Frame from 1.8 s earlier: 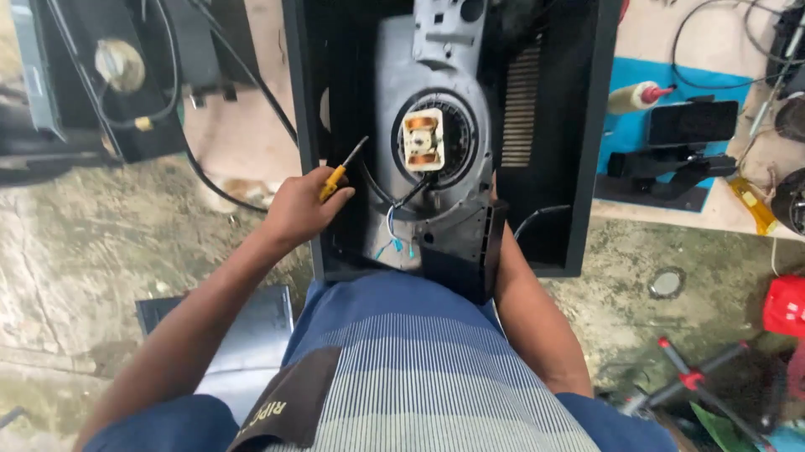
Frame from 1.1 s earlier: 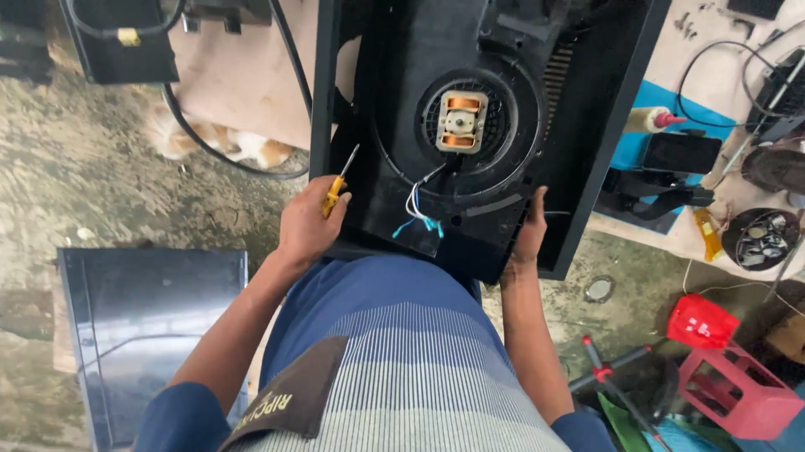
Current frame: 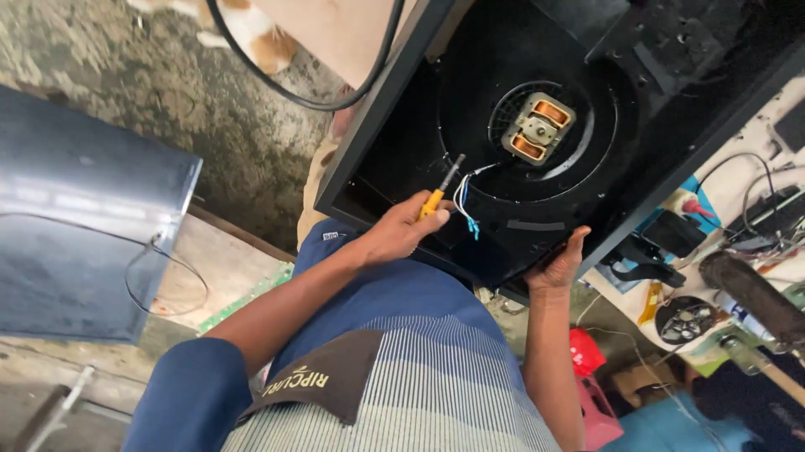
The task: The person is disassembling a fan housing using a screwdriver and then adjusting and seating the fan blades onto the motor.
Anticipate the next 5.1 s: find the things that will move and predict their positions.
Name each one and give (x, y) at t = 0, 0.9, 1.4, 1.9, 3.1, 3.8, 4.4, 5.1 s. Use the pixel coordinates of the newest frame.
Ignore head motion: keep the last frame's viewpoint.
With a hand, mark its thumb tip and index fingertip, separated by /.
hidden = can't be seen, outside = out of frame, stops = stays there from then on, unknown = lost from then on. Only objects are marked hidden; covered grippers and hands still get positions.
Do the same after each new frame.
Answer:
yellow-handled screwdriver: (439, 192) (417, 188) (433, 182) (476, 199) (462, 194) (487, 169) (501, 180) (448, 179)
motor wires with blue connectors: (463, 201) (463, 201) (463, 201) (494, 206) (507, 206) (511, 203) (517, 211) (511, 198)
left hand: (447, 213)/(438, 215) (427, 203)/(423, 208) (441, 203)/(433, 190) (488, 218)/(477, 215) (462, 207)/(467, 191) (486, 187)/(498, 168) (474, 179)/(507, 168) (450, 198)/(466, 178)
right hand: (589, 216)/(556, 193) (561, 193)/(538, 181) (552, 193)/(530, 184) (557, 195)/(536, 184) (500, 221)/(502, 210) (500, 223)/(499, 206) (500, 236)/(516, 211) (519, 228)/(527, 206)

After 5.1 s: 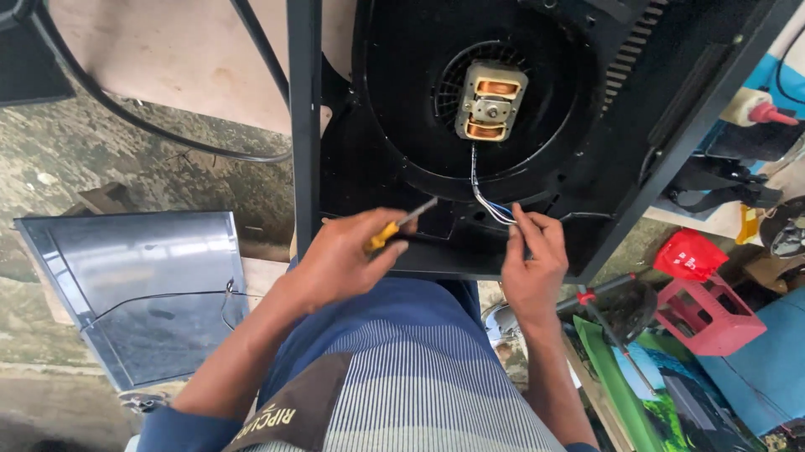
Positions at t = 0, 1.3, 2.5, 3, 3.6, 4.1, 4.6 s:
yellow-handled screwdriver: (396, 227) (415, 222) (383, 170) (389, 171) (375, 170) (376, 172) (375, 202)
motor wires with blue connectors: (488, 205) (474, 215) (413, 169) (414, 164) (397, 156) (401, 171) (411, 197)
left hand: (405, 246)/(415, 219) (424, 233)/(425, 222) (403, 191)/(393, 184) (409, 192)/(395, 187) (393, 188)/(379, 177) (394, 194)/(382, 174) (401, 218)/(373, 189)
right hand: (514, 227)/(513, 204) (481, 240)/(482, 227) (532, 277)/(540, 272) (533, 292)/(546, 288) (529, 280)/(536, 264) (545, 302)/(544, 296) (574, 301)/(576, 291)

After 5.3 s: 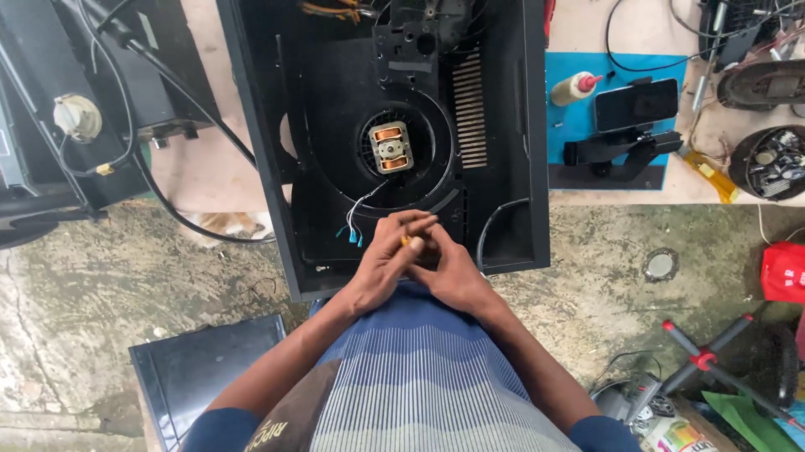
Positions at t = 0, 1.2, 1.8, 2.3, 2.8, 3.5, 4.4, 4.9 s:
yellow-handled screwdriver: (407, 240) (553, 173) (555, 179) hidden hidden hidden hidden hidden
black fan impeller: (455, 15) (455, 15) (455, 15) (455, 15) (448, 12) outside outside (399, 153)
motor wires with blue connectors: (351, 218) (362, 194) (348, 226) (348, 226) (348, 226) (348, 226) (348, 226) (348, 219)
left hand: (419, 244)/(435, 220) (376, 180)/(372, 168) (393, 153)/(388, 151) (393, 153)/(389, 151) (416, 242)/(402, 200) (439, 255)/(438, 202) (432, 249)/(422, 209) (350, 215)/(333, 197)
right hand: (395, 265)/(406, 234) (549, 173)/(557, 162) (549, 185)/(565, 167) (534, 146)/(550, 124) (454, 60)/outside (436, 67)/outside (461, 55)/outside (387, 202)/(383, 144)

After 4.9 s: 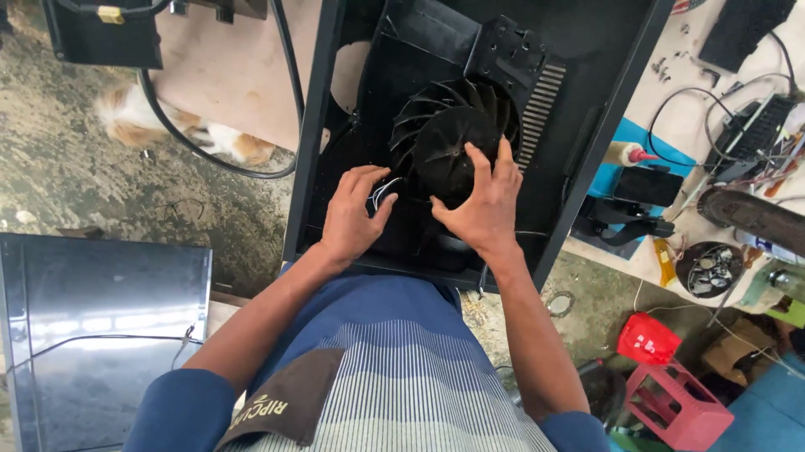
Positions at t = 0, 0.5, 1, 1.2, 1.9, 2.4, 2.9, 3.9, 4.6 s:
black fan impeller: (454, 146) (457, 137) (468, 132) (485, 128) (530, 127) (499, 127) (496, 135) (572, 126) (573, 135)
motor wires with blue connectors: (380, 193) (393, 181) (404, 176) (405, 177) (422, 190) (443, 231) (431, 219) (444, 217) (448, 215)
left hand: (396, 195)/(388, 170) (397, 202)/(392, 175) (382, 199)/(393, 180) (382, 198)/(391, 180) (409, 208)/(416, 196) (447, 219)/(439, 197) (402, 210)/(435, 190) (433, 221)/(442, 193) (438, 215)/(438, 204)
right hand: (437, 196)/(469, 139) (439, 191)/(472, 132) (449, 192)/(482, 127) (464, 192)/(500, 124) (504, 185)/(550, 128) (484, 186)/(525, 132) (482, 195)/(522, 140) (543, 181)/(600, 136) (539, 180)/(604, 143)

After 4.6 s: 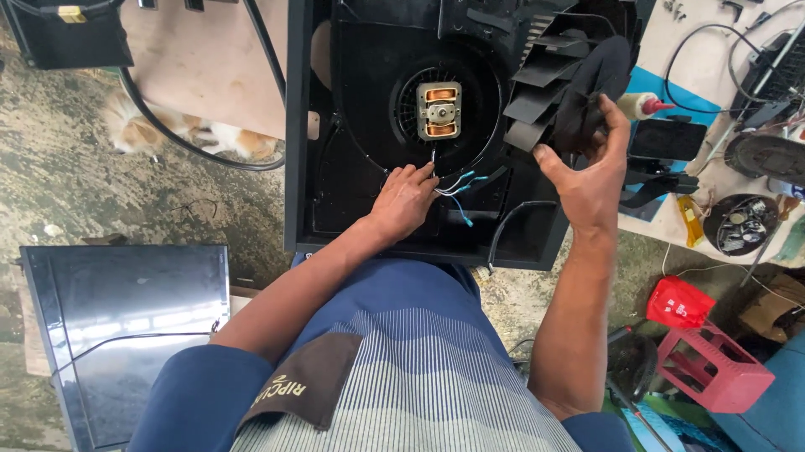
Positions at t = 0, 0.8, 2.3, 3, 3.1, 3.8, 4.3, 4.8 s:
black fan impeller: (575, 92) (545, 93) (437, 105) (455, 96) (474, 84) (451, 107) stops
motor wires with blue connectors: (450, 192) (448, 195) (449, 204) (451, 195) (450, 192) (451, 213) (449, 213) (435, 200)
left hand: (437, 193)/(437, 181) (422, 213)/(435, 180) (425, 218)/(441, 188) (437, 228)/(435, 189) (438, 225)/(440, 179) (451, 239)/(445, 184) (446, 235)/(443, 189) (433, 218)/(423, 183)
right hand: (536, 144)/(604, 95) (513, 154)/(580, 95) (421, 161)/(450, 97) (451, 159)/(484, 92) (474, 149)/(511, 82) (428, 160)/(466, 101) (427, 161)/(462, 104) (425, 162)/(457, 104)

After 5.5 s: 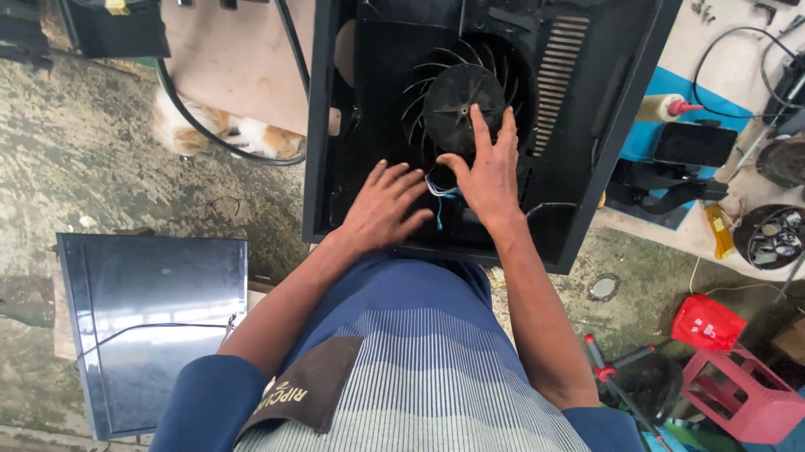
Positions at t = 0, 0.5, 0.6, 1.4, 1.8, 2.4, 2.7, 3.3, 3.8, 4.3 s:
motor wires with blue connectors: (438, 191) (438, 191) (438, 191) (438, 191) (438, 191) (401, 169) (397, 170) (400, 174) stops
left hand: (430, 214)/(425, 184) (426, 161)/(403, 113) (438, 162)/(415, 115) (383, 189)/(412, 174) (402, 192)/(419, 158) (405, 171)/(396, 175) (387, 170)/(386, 157) (384, 171)/(392, 165) stops
right hand: (436, 156)/(476, 105) (446, 150)/(482, 108) (449, 149)/(482, 107) (448, 151)/(477, 109) (448, 152)/(476, 109) (449, 156)/(474, 112) (444, 154)/(468, 111) (438, 150)/(461, 103) (431, 153)/(470, 107) (472, 130)/(489, 96)

